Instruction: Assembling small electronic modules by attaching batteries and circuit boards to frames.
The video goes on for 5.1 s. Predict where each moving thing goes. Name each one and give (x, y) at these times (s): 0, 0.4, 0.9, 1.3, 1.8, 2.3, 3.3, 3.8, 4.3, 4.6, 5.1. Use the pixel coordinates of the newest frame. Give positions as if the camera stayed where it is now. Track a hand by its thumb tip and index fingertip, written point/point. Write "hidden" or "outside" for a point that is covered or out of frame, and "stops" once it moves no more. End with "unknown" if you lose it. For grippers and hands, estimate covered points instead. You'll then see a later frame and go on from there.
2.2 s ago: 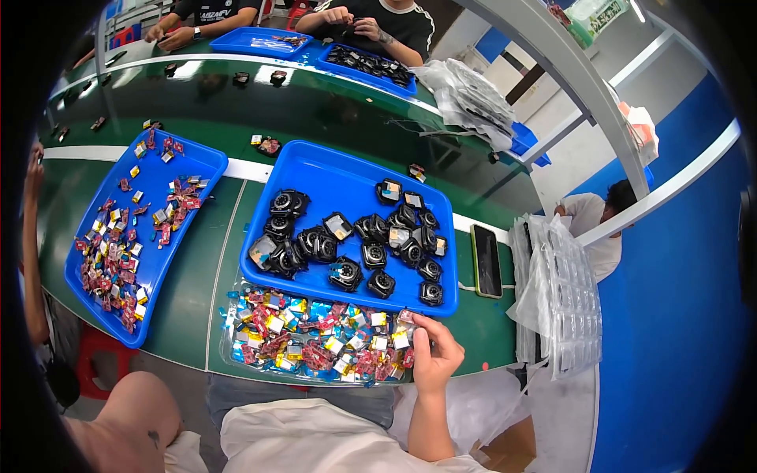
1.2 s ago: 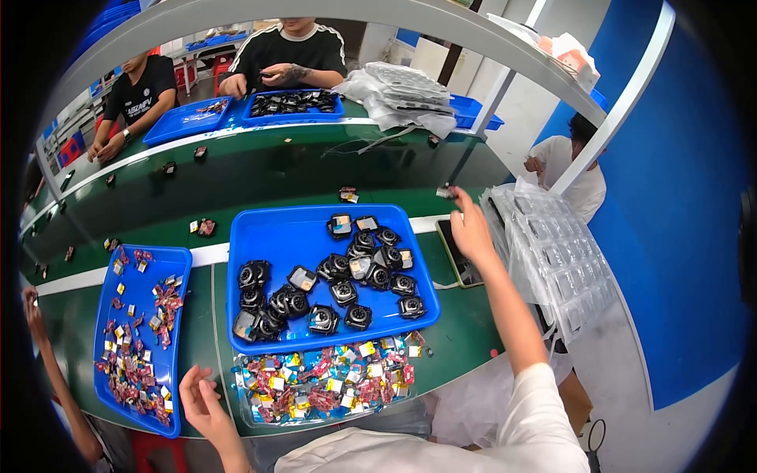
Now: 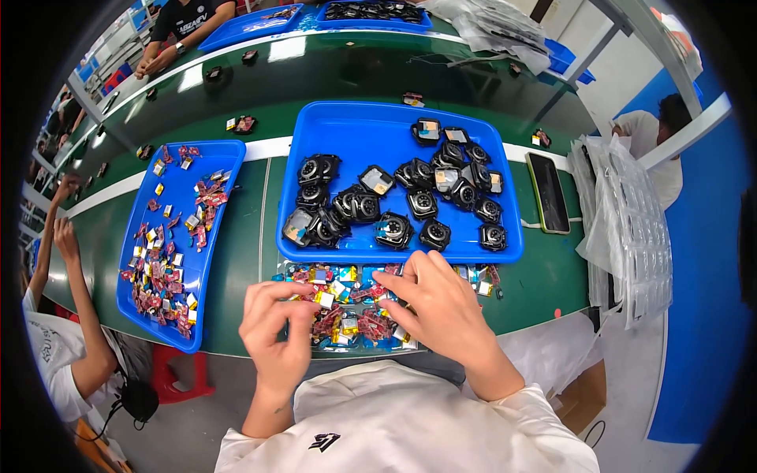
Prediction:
red circuit board with battery: hidden (392, 283) (406, 298) (400, 296) (402, 313) (396, 309) (410, 333) (403, 338) (386, 324) (380, 319) (368, 317)
black watch case: (435, 235) (435, 235) (435, 235) (435, 235) (435, 235) (435, 235) (435, 235) (435, 235) (433, 235) (448, 254) (404, 300)
left hand: (306, 302)/(312, 304) (379, 299)/(374, 291) (390, 313)/(385, 308) (377, 308)/(383, 284) (375, 312)/(381, 299) (383, 314)/(383, 307) (401, 336)/(401, 330) (398, 340)/(401, 338) (383, 326)/(382, 326) (392, 324)/(390, 322) (392, 307)/(391, 299)
right hand: (395, 300)/(386, 280) (409, 294)/(404, 277) (418, 295)/(418, 285) (401, 323)/(412, 298) (402, 326)/(415, 306) (409, 313)/(414, 300) (422, 335)/(419, 333) (423, 325)/(419, 323) (429, 275)/(433, 231) (438, 260)/(443, 238) (405, 309)/(398, 271)

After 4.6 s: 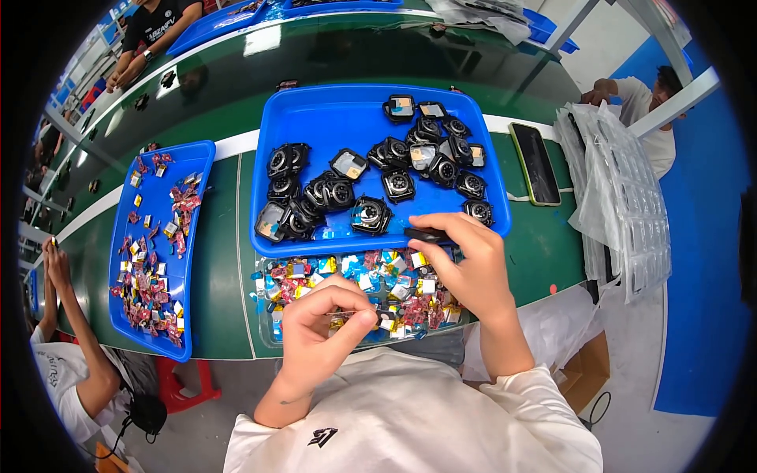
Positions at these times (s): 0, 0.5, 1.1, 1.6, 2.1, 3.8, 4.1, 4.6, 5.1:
red circuit board with battery: (352, 316) (341, 313) (342, 313) (376, 299) (381, 304) (479, 94) stops
black watch case: (428, 235) (383, 289) (381, 291) (401, 291) (396, 295) (488, 97) stops
red circuit board with battery: hidden hidden hidden hidden hidden (370, 310) (379, 302) (386, 291) (378, 302)
left hand: (372, 316)/(370, 314) (372, 297)/(369, 289) (369, 294)/(368, 287) (360, 307)/(357, 299) (372, 312)/(370, 306) (358, 314)/(361, 300) (367, 313)/(368, 298) (370, 309)/(361, 270) (383, 316)/(377, 278)
right hand: (417, 243)/(420, 219) (386, 298)/(375, 259) (385, 295)/(374, 270) (396, 283)/(393, 264) (394, 299)/(392, 285) (501, 131)/(496, 119) (446, 274)/(443, 261) (424, 291)/(424, 283) (434, 293)/(442, 283)

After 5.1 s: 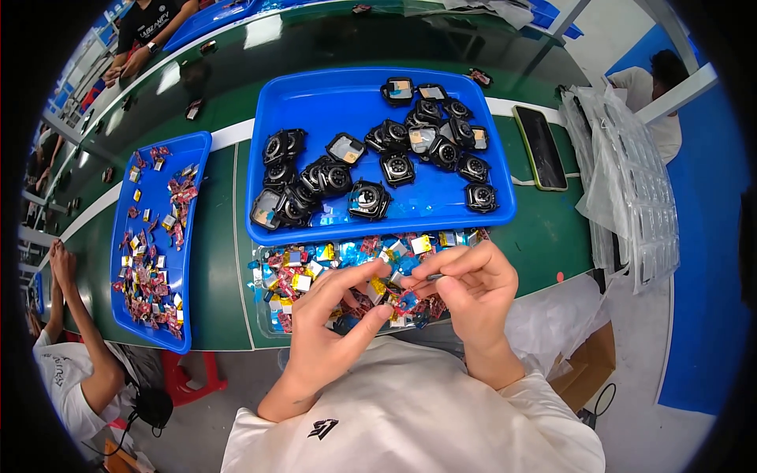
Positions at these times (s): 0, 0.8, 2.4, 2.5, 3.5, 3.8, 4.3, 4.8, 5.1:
red circuit board with battery: (378, 290) (368, 300) (384, 313) (386, 315) (378, 321) (365, 325) (351, 324) (336, 315) (343, 316)
black watch case: (368, 200) (368, 200) (368, 200) (368, 200) (368, 200) (368, 200) (368, 205) (422, 206) (411, 265)
left hand: (383, 305)/(377, 265) (384, 311)/(374, 299) (393, 328)/(380, 321) (394, 329)/(381, 321) (390, 323)/(392, 316) (385, 330)/(386, 326) (373, 326)/(371, 323) (358, 316)/(357, 309) (371, 311)/(368, 304)
right hand: (436, 280)/(444, 270) (405, 293)/(397, 280) (389, 311)/(393, 294) (390, 311)/(395, 295) (415, 326)/(412, 323) (411, 280)/(417, 279) (391, 210)/(343, 191) (424, 197)/(410, 183) (402, 267)/(396, 244)

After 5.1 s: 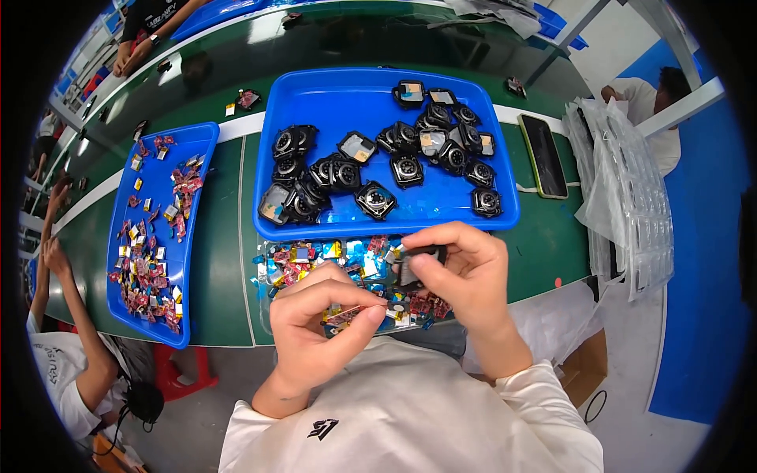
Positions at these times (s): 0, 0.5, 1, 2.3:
red circuit board with battery: (351, 313) (349, 297) (350, 296) (392, 291)
black watch case: (420, 265) (388, 279) (387, 275) (416, 276)
left hand: (380, 309)/(377, 301) (372, 287)/(371, 282) (376, 285)/(372, 281) (389, 308)/(383, 301)
right hand: (411, 266)/(407, 243) (391, 293)/(387, 259) (396, 280)/(391, 259) (406, 278)/(425, 263)

